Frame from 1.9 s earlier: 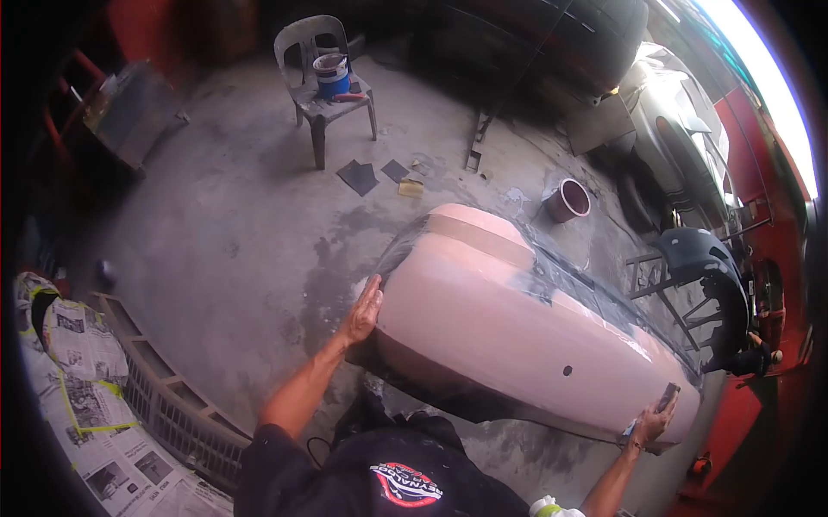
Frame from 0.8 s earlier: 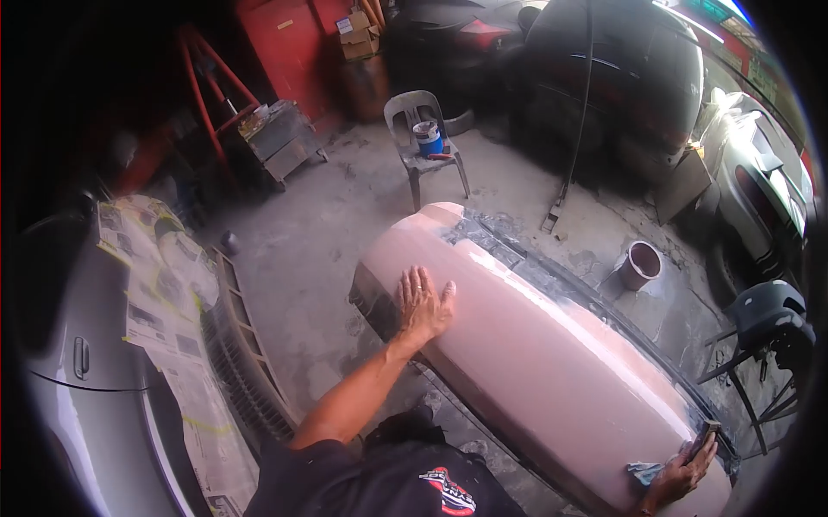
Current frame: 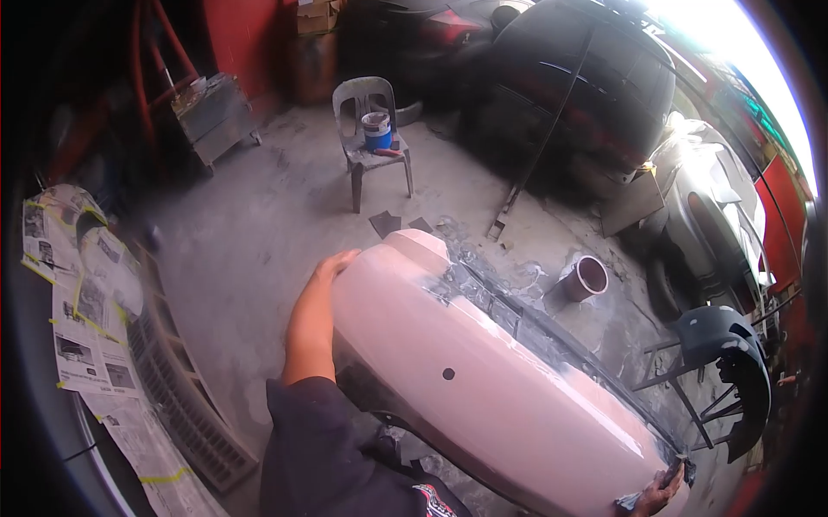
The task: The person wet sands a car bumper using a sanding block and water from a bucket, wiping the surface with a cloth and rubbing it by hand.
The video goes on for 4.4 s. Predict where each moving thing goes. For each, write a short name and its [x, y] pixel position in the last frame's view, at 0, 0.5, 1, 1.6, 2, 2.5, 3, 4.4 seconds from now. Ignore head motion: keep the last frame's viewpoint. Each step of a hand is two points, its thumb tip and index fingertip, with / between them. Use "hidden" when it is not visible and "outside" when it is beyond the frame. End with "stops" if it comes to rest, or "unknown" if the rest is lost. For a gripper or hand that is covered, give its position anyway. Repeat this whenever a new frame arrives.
dark sanding block: [670, 473] [670, 472] [673, 473] outside outside outside outside hidden
light blue cloth: [629, 500] [624, 501] [625, 498] [662, 514] outside [675, 507] [687, 516] hidden
left hand: [364, 247]/[369, 260] [356, 255]/[350, 265] [466, 358]/[447, 323] outside/[660, 515] outside outside/[667, 513] [689, 516]/[686, 513] unknown
right hand: [663, 472]/[680, 463] [662, 474]/[682, 465] [663, 478]/[681, 469] outside outside outside outside unknown

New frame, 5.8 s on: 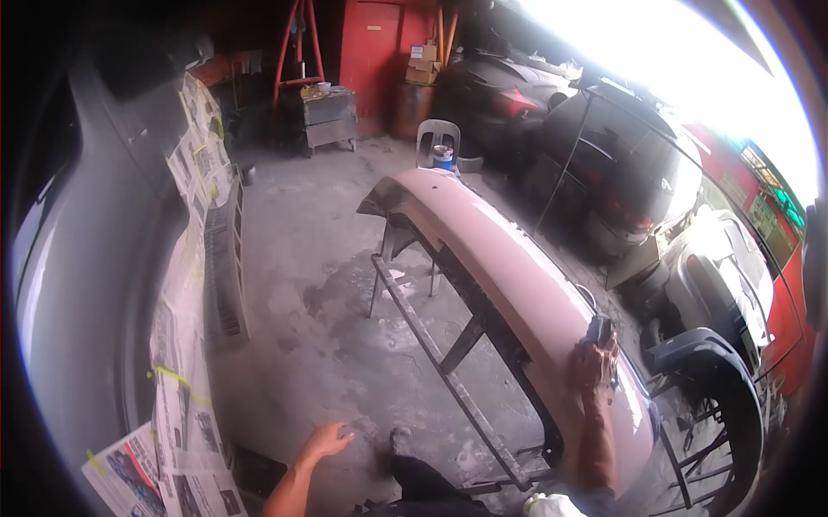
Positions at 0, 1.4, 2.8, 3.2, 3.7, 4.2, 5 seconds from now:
dark sanding block: [600, 335] [460, 183] [399, 158] [396, 171] [403, 176] [425, 173] [402, 173]
light blue cloth: [599, 349] [455, 186] [416, 167] [418, 180] [451, 177] [451, 184] [450, 185]
left hand: [351, 436]/[344, 425] [340, 154]/[340, 156] [414, 166]/[419, 167] [429, 180]/[434, 184] [441, 177]/[451, 180] [450, 186]/[452, 184] [443, 184]/[455, 187]
right hand: [577, 346]/[591, 342] [451, 183]/[455, 190] [394, 158]/[397, 158] [400, 173]/[393, 170] [408, 179]/[407, 176] [422, 174]/[428, 173] [403, 178]/[405, 173]

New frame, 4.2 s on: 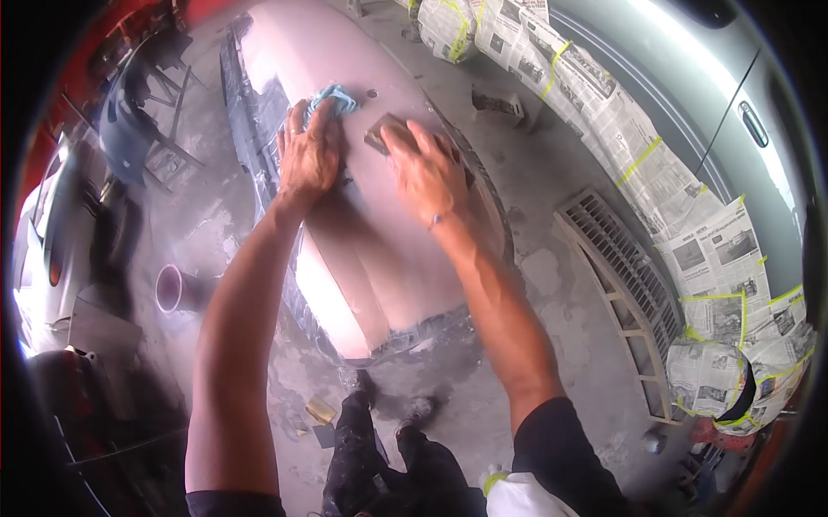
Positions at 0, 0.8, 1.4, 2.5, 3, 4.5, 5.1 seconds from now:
dark sanding block: [393, 140] [452, 304] [464, 185] [506, 253] [443, 314] [395, 271] [350, 154]
left hand: [331, 128]/[332, 100] [348, 120]/[326, 97] [364, 120]/[324, 93] [343, 125]/[327, 95] [339, 127]/[325, 98] [323, 122]/[323, 97] [321, 120]/[322, 96]
right hand: [399, 162]/[387, 133] [447, 300]/[445, 277] [463, 234]/[462, 201] [474, 291]/[495, 270] [440, 316]/[439, 302] [394, 278]/[376, 253] [368, 196]/[353, 171]

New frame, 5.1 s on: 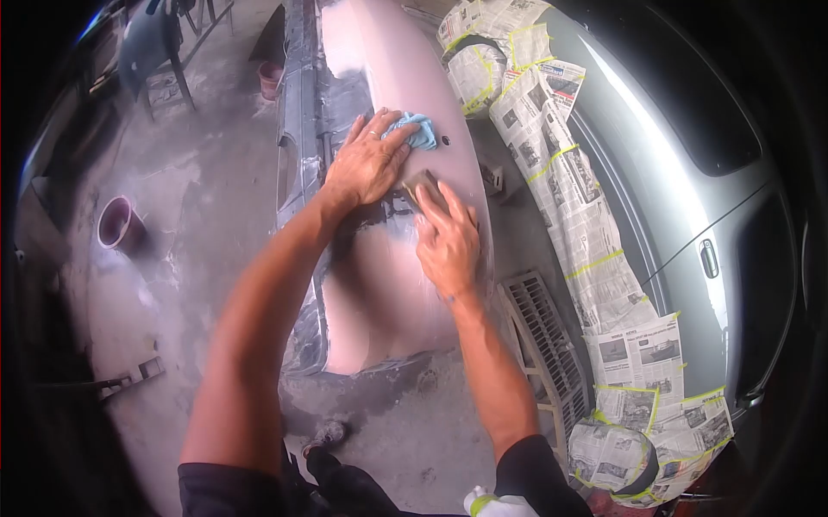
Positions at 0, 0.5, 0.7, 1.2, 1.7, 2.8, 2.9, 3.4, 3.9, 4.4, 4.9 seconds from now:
dark sanding block: [426, 195] [458, 188] [453, 333] [448, 260] [424, 180] [477, 264] [481, 309] [459, 262] [446, 228] [431, 186] [420, 153]
light blue cloth: [413, 131] [416, 130] [418, 131] [418, 130] [388, 106] stops
left hand: [404, 148]/[412, 124] [403, 147]/[412, 125] [407, 145]/[414, 124] [405, 145]/[413, 124] [380, 128]/[373, 101] stops
right hand: [425, 239]/[422, 212] [461, 229]/[456, 200] [452, 326]/[449, 309] [452, 282]/[443, 259] [432, 220]/[420, 193] [474, 275]/[477, 248] [473, 311]/[481, 286] [460, 273]/[455, 249] [455, 251]/[444, 230] [436, 229]/[430, 202] [432, 197]/[420, 169]

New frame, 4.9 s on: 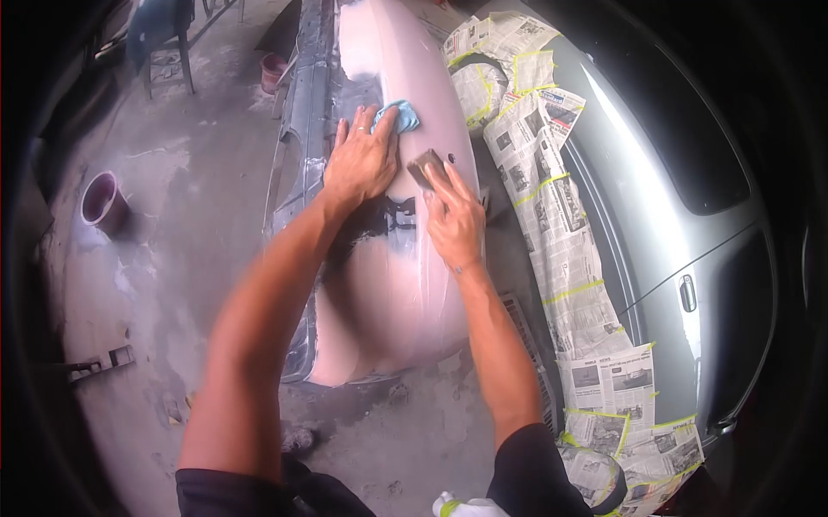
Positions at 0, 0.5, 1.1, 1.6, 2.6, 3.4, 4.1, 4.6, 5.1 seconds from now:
dark sanding block: [430, 172] [434, 163] [441, 334] [439, 346] [464, 214] [455, 245] [460, 277] [464, 336] [470, 331]
light blue cloth: [400, 118] [400, 116] [399, 116] [402, 115] [394, 113] [539, 225] [477, 158] [471, 160] [467, 203]
left hand: [390, 141]/[389, 111] [391, 139]/[390, 110] [392, 138]/[391, 108] [392, 140]/[390, 109] [390, 123]/[385, 109] [474, 234]/[463, 206] [468, 275]/[468, 251] [460, 332]/[473, 318] [464, 325]/[478, 307]
right hand: [435, 218]/[427, 188] [439, 208]/[436, 174] [441, 325]/[438, 305] [438, 354]/[427, 341] [479, 206]/[485, 190] [548, 188]/[534, 218] [464, 169]/[461, 162] [462, 159]/[462, 155] [465, 205]/[465, 197]

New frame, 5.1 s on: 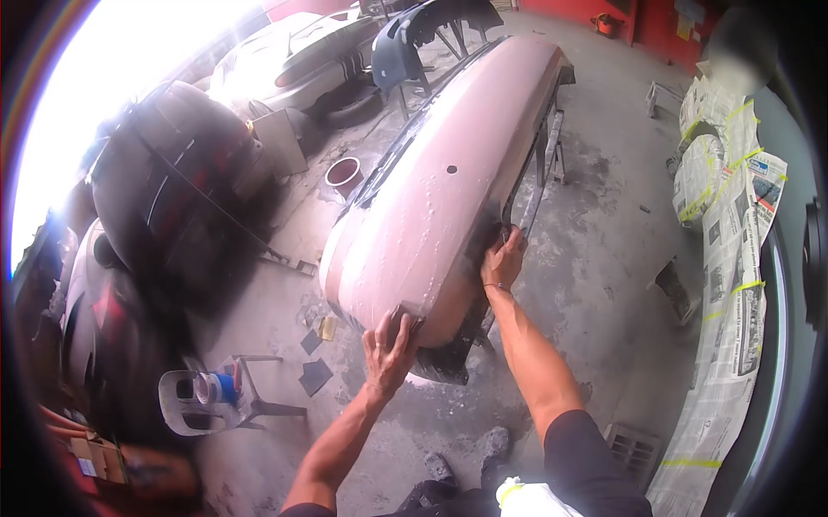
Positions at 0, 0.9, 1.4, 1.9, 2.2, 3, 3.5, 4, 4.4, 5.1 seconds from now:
dark sanding block: [401, 328] [409, 331] [412, 312] [432, 272] [430, 296] [438, 265] [368, 234] [353, 238] [351, 241] [393, 349]
light blue cloth: [507, 233] [525, 186] [478, 156] [485, 151] [487, 154] [486, 154] [485, 157] stops
left hand: [417, 331]/[411, 306] [418, 332]/[422, 311] [420, 320]/[418, 295] [445, 287]/[445, 256] [442, 302]/[442, 272] [450, 284]/[454, 250] [388, 259]/[384, 227] [371, 255]/[360, 225] [371, 259]/[364, 233] [397, 342]/[381, 323]
right hand: [499, 232]/[510, 227] [500, 190]/[505, 178] [460, 161]/[469, 152] [475, 156]/[471, 142] [473, 156]/[472, 142] [475, 156]/[474, 144] [476, 153]/[475, 145] [467, 165]/[469, 152] [468, 165]/[471, 152] [472, 163]/[479, 149]

